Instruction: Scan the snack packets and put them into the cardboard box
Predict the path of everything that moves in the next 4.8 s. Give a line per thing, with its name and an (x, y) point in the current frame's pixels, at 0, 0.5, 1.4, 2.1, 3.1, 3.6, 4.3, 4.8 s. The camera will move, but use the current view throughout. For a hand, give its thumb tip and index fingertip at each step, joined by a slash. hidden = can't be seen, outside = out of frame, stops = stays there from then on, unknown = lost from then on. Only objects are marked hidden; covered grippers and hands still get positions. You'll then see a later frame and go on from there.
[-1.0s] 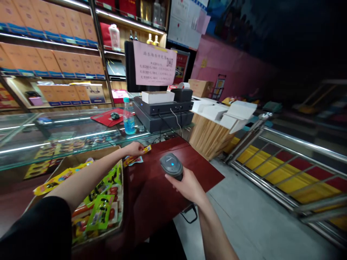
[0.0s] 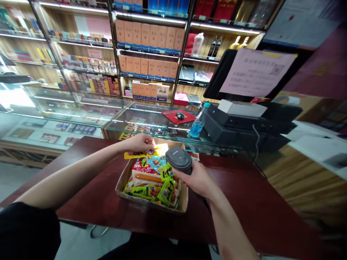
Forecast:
gray handheld barcode scanner: (179, 160) (184, 162) (258, 190) (264, 197) (175, 169) (178, 169) (242, 187) (273, 207)
left hand: (155, 148)/(153, 149) (158, 148)/(156, 149) (201, 159)/(200, 158) (192, 163)/(193, 161) (158, 147)/(156, 144) (159, 147)/(157, 145) (202, 164)/(201, 161) (193, 173)/(196, 169)
right hand: (174, 170)/(174, 162) (179, 172)/(179, 165) (254, 198)/(249, 193) (259, 206)/(253, 197) (171, 181)/(170, 172) (174, 181)/(173, 172) (238, 197)/(233, 188) (267, 216)/(261, 208)

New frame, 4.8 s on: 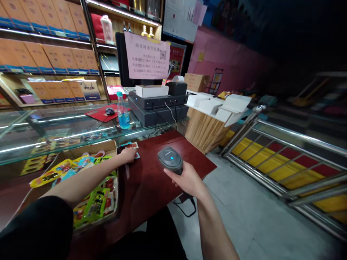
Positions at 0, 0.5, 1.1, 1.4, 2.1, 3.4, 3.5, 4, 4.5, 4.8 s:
gray handheld barcode scanner: (171, 160) (143, 158) (89, 169) (89, 169) (136, 157) (133, 155) (122, 157) (83, 172) (84, 172) (93, 170)
small blue snack packet: (135, 155) (121, 149) (66, 162) (67, 164) (70, 181) stops
small yellow snack packet: (133, 145) (133, 145) (133, 145) (133, 145) (133, 145) (116, 141) (102, 143) (65, 162) (59, 164) (75, 165)
left hand: (132, 162)/(135, 157) (119, 150)/(120, 149) (50, 168)/(59, 160) (51, 169)/(60, 160) (106, 151)/(108, 148) (113, 144)/(114, 143) (98, 147)/(99, 144) (60, 163)/(58, 154) (54, 165)/(51, 160) (64, 162)/(64, 156)
right hand: (167, 169)/(167, 165) (139, 168)/(142, 164) (82, 185)/(89, 176) (82, 185)/(88, 175) (131, 168)/(134, 164) (129, 166)/(131, 161) (118, 169)/(120, 163) (78, 188)/(82, 179) (78, 187)/(84, 180) (87, 185)/(91, 177)

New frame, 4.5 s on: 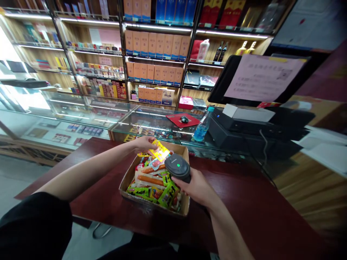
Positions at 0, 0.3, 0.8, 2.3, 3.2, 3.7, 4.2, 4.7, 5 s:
gray handheld barcode scanner: (178, 168) (184, 170) (240, 189) (198, 174) (182, 171) (181, 171) (180, 170) (173, 166) (153, 177)
small blue snack packet: hidden hidden hidden (165, 157) (163, 155) (162, 155) (161, 156) (158, 163) (158, 163)
left hand: (160, 151)/(158, 146) (161, 151)/(160, 146) (200, 156)/(199, 152) (156, 165)/(158, 162) (162, 158)/(155, 155) (163, 155)/(159, 152) (163, 157)/(161, 154) (180, 190)/(179, 187) (161, 189)/(158, 194)
right hand: (174, 178)/(174, 173) (180, 180)/(179, 174) (237, 199)/(233, 191) (194, 184)/(192, 176) (178, 182)/(177, 173) (177, 182)/(175, 170) (175, 181)/(175, 173) (174, 184)/(180, 159) (219, 140)/(224, 123)

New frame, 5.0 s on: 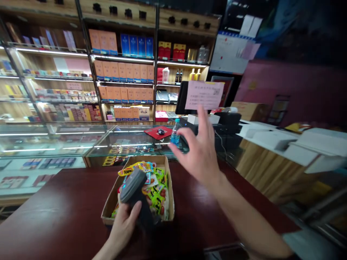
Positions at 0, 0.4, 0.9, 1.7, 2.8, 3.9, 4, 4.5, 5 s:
gray handheld barcode scanner: (134, 191) (116, 219) (139, 199) (160, 182) (153, 187) (158, 203) (160, 202) (98, 204) (65, 209)
shallow cardboard box: (141, 190) (141, 190) (156, 204) (200, 189) (195, 149) (337, 213) (326, 210) (167, 178) (119, 207)
long yellow sausage packet: (132, 169) (132, 169) (154, 171) (203, 166) hidden hidden hidden hidden hidden
small blue snack packet: (140, 178) (140, 178) (155, 184) (195, 173) hidden hidden hidden hidden hidden
pile of colorful snack packets: (150, 189) (150, 189) (154, 204) (197, 184) (165, 132) (210, 115) stops
left hand: (143, 200)/(142, 208) (124, 228)/(128, 226) unknown
right hand: (174, 145)/(174, 132) (172, 155)/(166, 154) (188, 205)/(187, 205) (221, 207)/(229, 206) (188, 135)/(196, 143) outside outside (163, 184)/(159, 188) (147, 187)/(150, 185)

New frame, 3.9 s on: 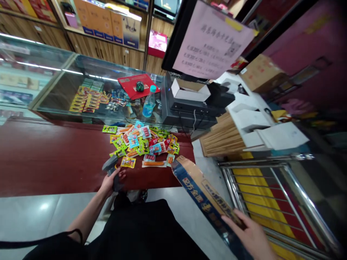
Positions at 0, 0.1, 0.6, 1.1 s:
gray handheld barcode scanner: (111, 168) (112, 169) (13, 210) (14, 175)
shallow cardboard box: (209, 206) (204, 204) (114, 162) (80, 166)
left hand: (121, 169)/(121, 169) (121, 170)/(122, 170) (42, 199)/(45, 190) (31, 174)/(35, 171)
right hand: (223, 219)/(225, 214) (213, 221)/(215, 224) (92, 185)/(90, 184) (106, 153)/(110, 150)

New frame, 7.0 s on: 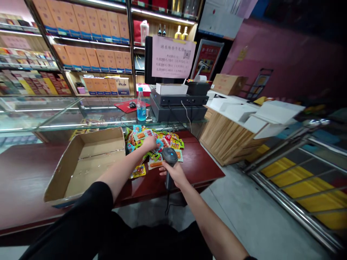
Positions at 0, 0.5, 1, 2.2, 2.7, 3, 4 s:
gray handheld barcode scanner: (170, 158) (153, 157) (150, 158) (141, 158) (158, 157) (163, 156) (153, 153)
small blue snack packet: (158, 144) (137, 143) (134, 141) (79, 168) (90, 170) stops
small green snack packet: hidden hidden hidden hidden (138, 145) (142, 142) (142, 139)
left hand: (159, 149)/(156, 144) (140, 142)/(140, 142) (139, 140)/(139, 140) (96, 145)/(97, 143) (136, 145)/(135, 143) (146, 145)/(140, 144) (142, 140)/(140, 137)
right hand: (162, 162)/(163, 161) (146, 164)/(148, 169) (143, 165)/(147, 172) (132, 167)/(135, 168) (149, 162)/(150, 165) (154, 162)/(154, 165) (147, 161)/(148, 165)

